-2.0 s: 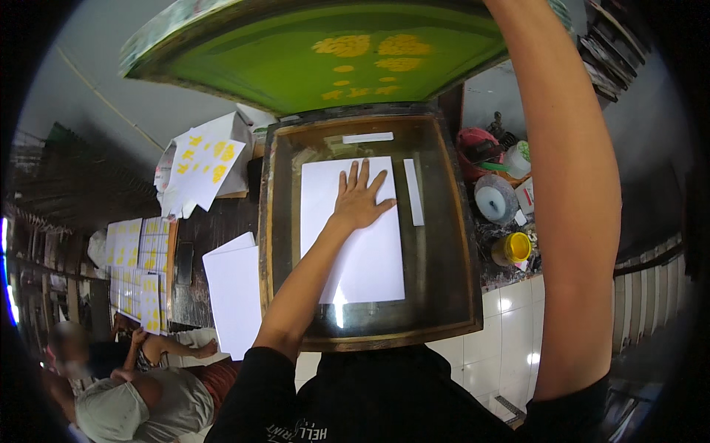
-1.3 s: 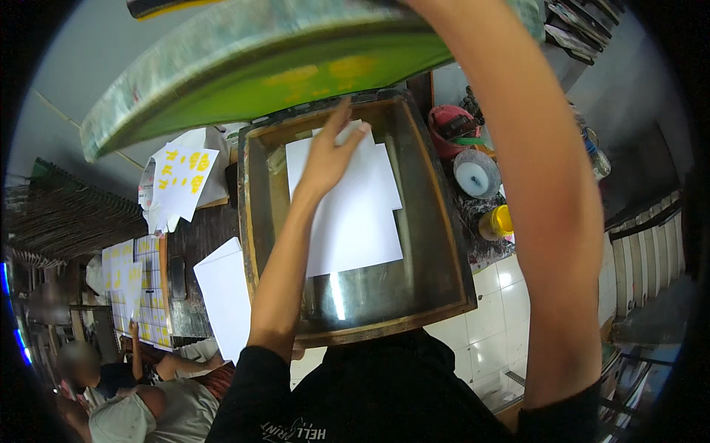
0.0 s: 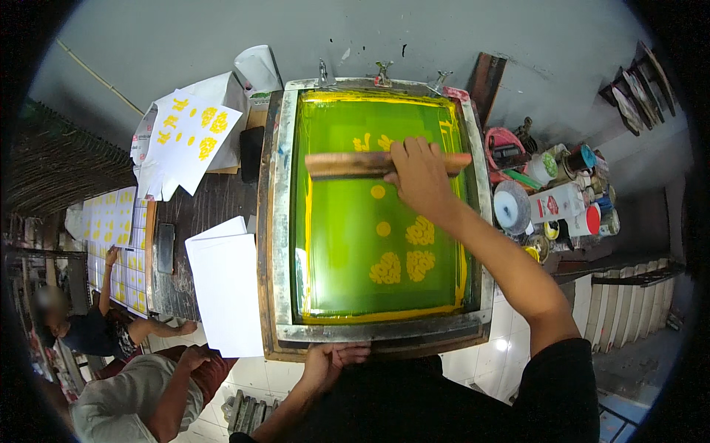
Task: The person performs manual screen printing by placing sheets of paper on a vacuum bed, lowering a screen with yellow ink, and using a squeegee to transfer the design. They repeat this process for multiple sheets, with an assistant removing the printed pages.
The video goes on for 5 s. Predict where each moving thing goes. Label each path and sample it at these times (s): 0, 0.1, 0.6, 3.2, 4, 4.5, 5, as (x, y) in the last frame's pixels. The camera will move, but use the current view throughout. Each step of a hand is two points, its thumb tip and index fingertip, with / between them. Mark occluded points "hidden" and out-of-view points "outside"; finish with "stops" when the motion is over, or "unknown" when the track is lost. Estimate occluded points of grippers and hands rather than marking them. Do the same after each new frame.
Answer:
green mesh printing screen with metal frame: (380, 208) (380, 208) (380, 208) (435, 33) (406, 27) (413, 35) (383, 208)
wooden squeegee: (386, 165) (386, 137) (385, 91) hidden hidden hidden (385, 282)
white paper sheet: hidden hidden hidden (253, 289) (377, 217) (395, 218) hidden
left hand: (337, 339)/(358, 334) (338, 342)/(357, 336) (338, 342)/(354, 335) (285, 367)/(280, 348) (429, 183)/(416, 150) (448, 153)/(426, 116) (349, 334)/(359, 333)
right hand: (390, 176)/(395, 156) (388, 151)/(394, 129) (389, 97)/(395, 80) unknown

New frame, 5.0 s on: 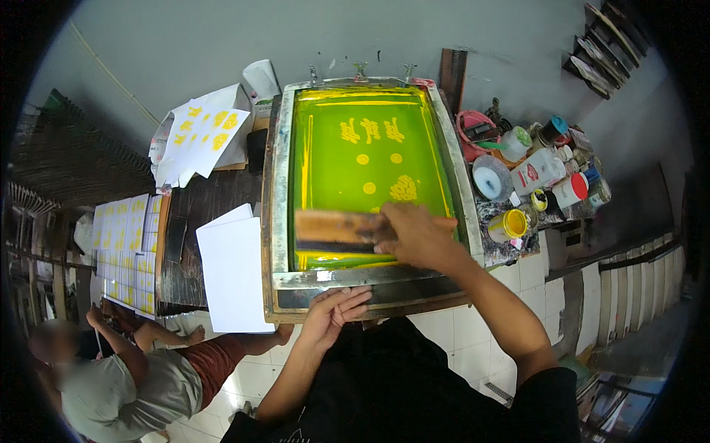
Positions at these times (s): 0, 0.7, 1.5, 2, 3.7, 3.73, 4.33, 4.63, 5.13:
green mesh printing screen with metal frame: (368, 175) (367, 177) (367, 177) (368, 175) (402, 23) (402, 23) (381, 30) (365, 28) (348, 28)
wooden squeegee: (373, 230) (368, 147) (365, 93) (383, 230) hidden hidden hidden hidden hidden
white paper sheet: hidden hidden hidden hidden (229, 283) (228, 284) (100, 266) stops
white paper sheet: hidden hidden hidden hidden hidden hidden (289, 264) (351, 206) (368, 182)
left hand: (345, 290)/(355, 290) (340, 308)/(359, 306) (342, 305)/(358, 303) (338, 298)/(352, 293) (267, 329)/(268, 313) (264, 327)/(266, 314) (310, 236)/(292, 205) (390, 175)/(379, 148) (412, 145)/(395, 119)
right hand: (383, 246)/(388, 218) (374, 155)/(374, 140) (372, 98)/(373, 84) (392, 235)/(389, 222) outside outside outside outside outside

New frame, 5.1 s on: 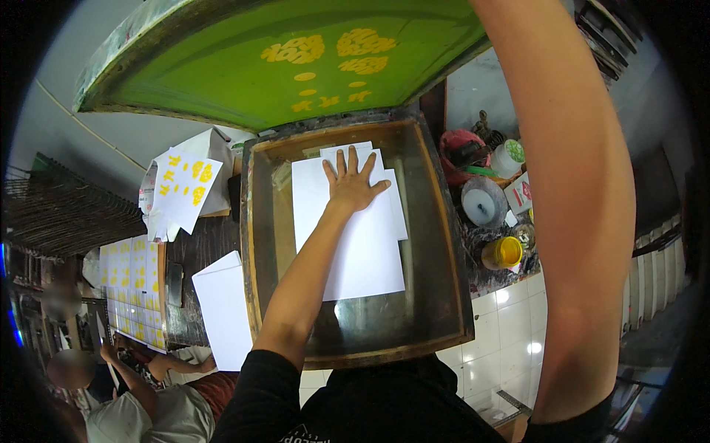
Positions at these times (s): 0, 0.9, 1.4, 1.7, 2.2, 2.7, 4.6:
green mesh printing screen with metal frame: (305, 61) (347, 224) (345, 223) (345, 223) (345, 223) (346, 223) hidden
wooden squeegee: hidden (358, 298) (344, 184) (337, 136) (337, 126) (359, 277) hidden
white paper sheet: (348, 225) hidden hidden hidden hidden hidden (132, 354)
left hand: (390, 180)/(372, 152) (329, 341)/(344, 334) (330, 354)/(349, 352) (333, 359)/(346, 355) (329, 352)/(344, 351) (328, 344)/(342, 335) (276, 372)/(274, 357)
right hand: outside (364, 310)/(365, 289) (350, 194)/(348, 175) (343, 147)/(343, 130) (341, 135)/(346, 120) (364, 280)/(366, 266) unknown

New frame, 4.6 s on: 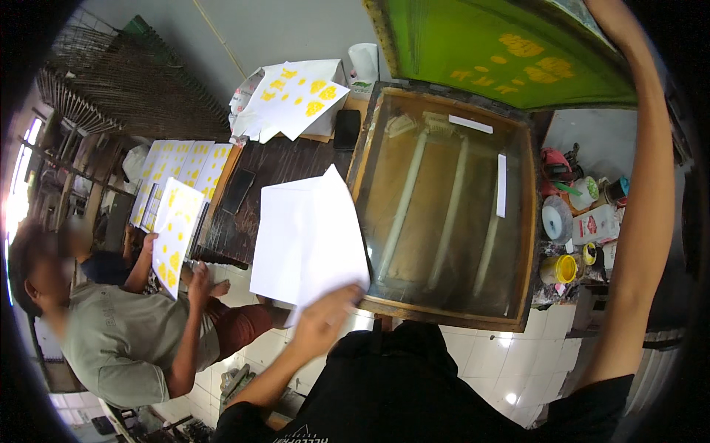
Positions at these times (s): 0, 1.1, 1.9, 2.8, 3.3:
green mesh printing screen with metal frame: hidden (464, 39) (452, 188) stops
wooden squeegee: hidden hidden (444, 252) (464, 111) (462, 103)
white paper sheet: (331, 241) (450, 191) hidden hidden hidden
left hand: (342, 302)/(346, 286) (497, 163)/(486, 136) (403, 289)/(416, 286) (393, 313)/(402, 316) (394, 302)/(407, 304)

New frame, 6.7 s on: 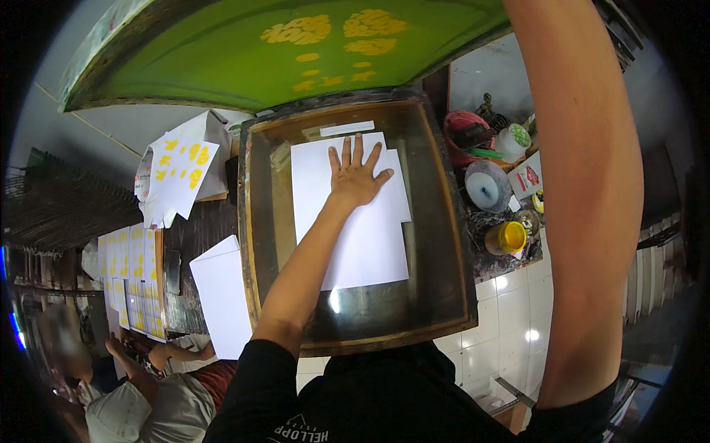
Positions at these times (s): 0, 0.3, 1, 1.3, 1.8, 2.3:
green mesh printing screen with metal frame: hidden (304, 49) (344, 210) stops
wooden squeegee: hidden hidden (352, 272) (357, 277) (339, 141) (336, 99)
left hand: (392, 172)/(377, 144) (396, 155)/(376, 127) (320, 326)/(329, 327) (321, 330)/(337, 323) (321, 340)/(340, 338) (322, 342)/(339, 338)

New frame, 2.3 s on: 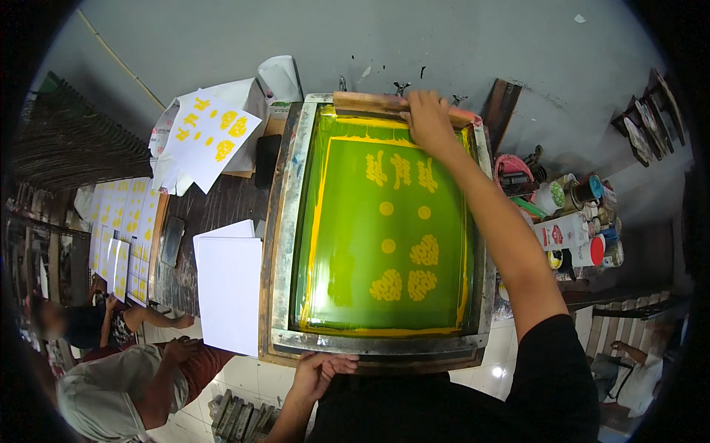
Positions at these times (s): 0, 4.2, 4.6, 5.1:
green mesh printing screen with metal frame: (386, 221) (401, 43) (379, 215) (389, 225)
wooden squeegee: (402, 109) hidden (489, 198) (387, 306)
white paper sheet: hidden (385, 224) (410, 326) hidden
left hand: (328, 355)/(346, 353) (443, 190)/(429, 154) (344, 328)/(363, 282) (345, 343)/(360, 335)

